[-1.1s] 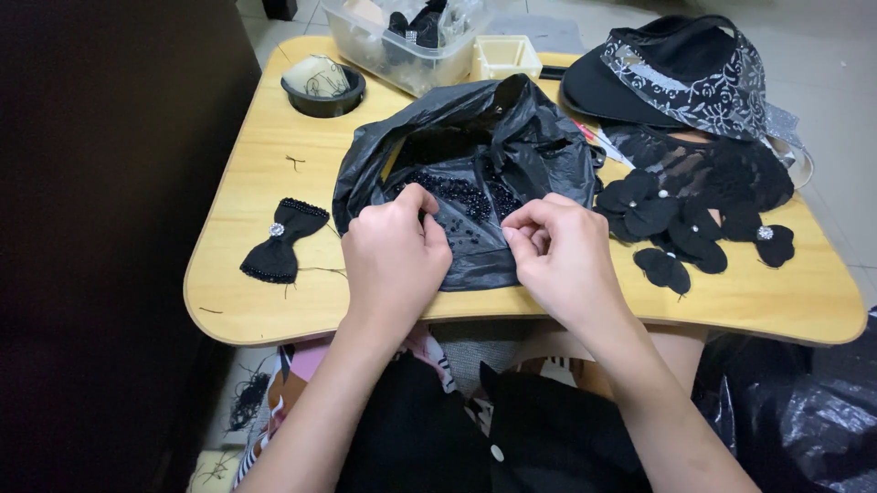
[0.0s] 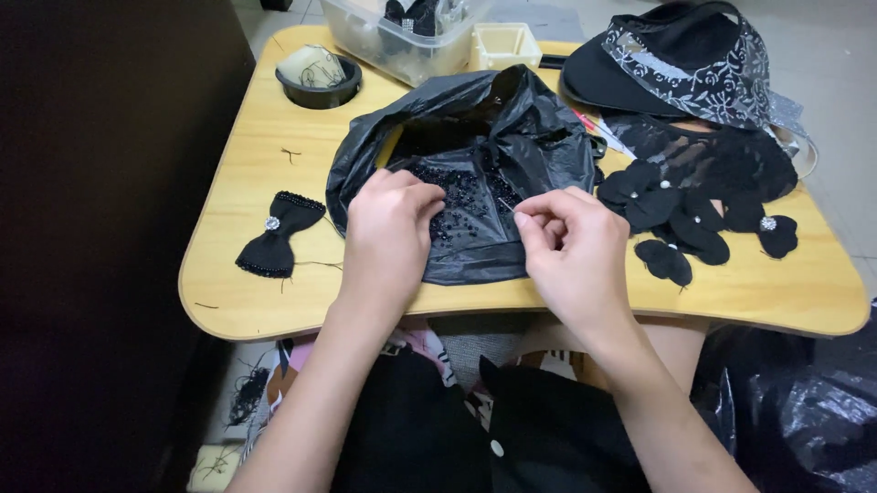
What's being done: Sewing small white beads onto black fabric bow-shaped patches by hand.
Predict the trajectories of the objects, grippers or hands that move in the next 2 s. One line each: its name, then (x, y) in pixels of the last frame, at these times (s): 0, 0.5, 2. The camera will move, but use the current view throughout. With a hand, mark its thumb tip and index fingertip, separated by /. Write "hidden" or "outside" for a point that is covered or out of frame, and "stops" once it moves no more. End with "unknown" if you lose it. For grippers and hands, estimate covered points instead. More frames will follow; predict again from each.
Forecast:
thin sewing needle: (508, 207) (473, 204) (453, 218)
left hand: (443, 200)/(445, 202) (415, 191)/(433, 187) (406, 193)/(426, 183)
right hand: (528, 219)/(516, 215) (495, 216)/(483, 214) (470, 226)/(458, 225)

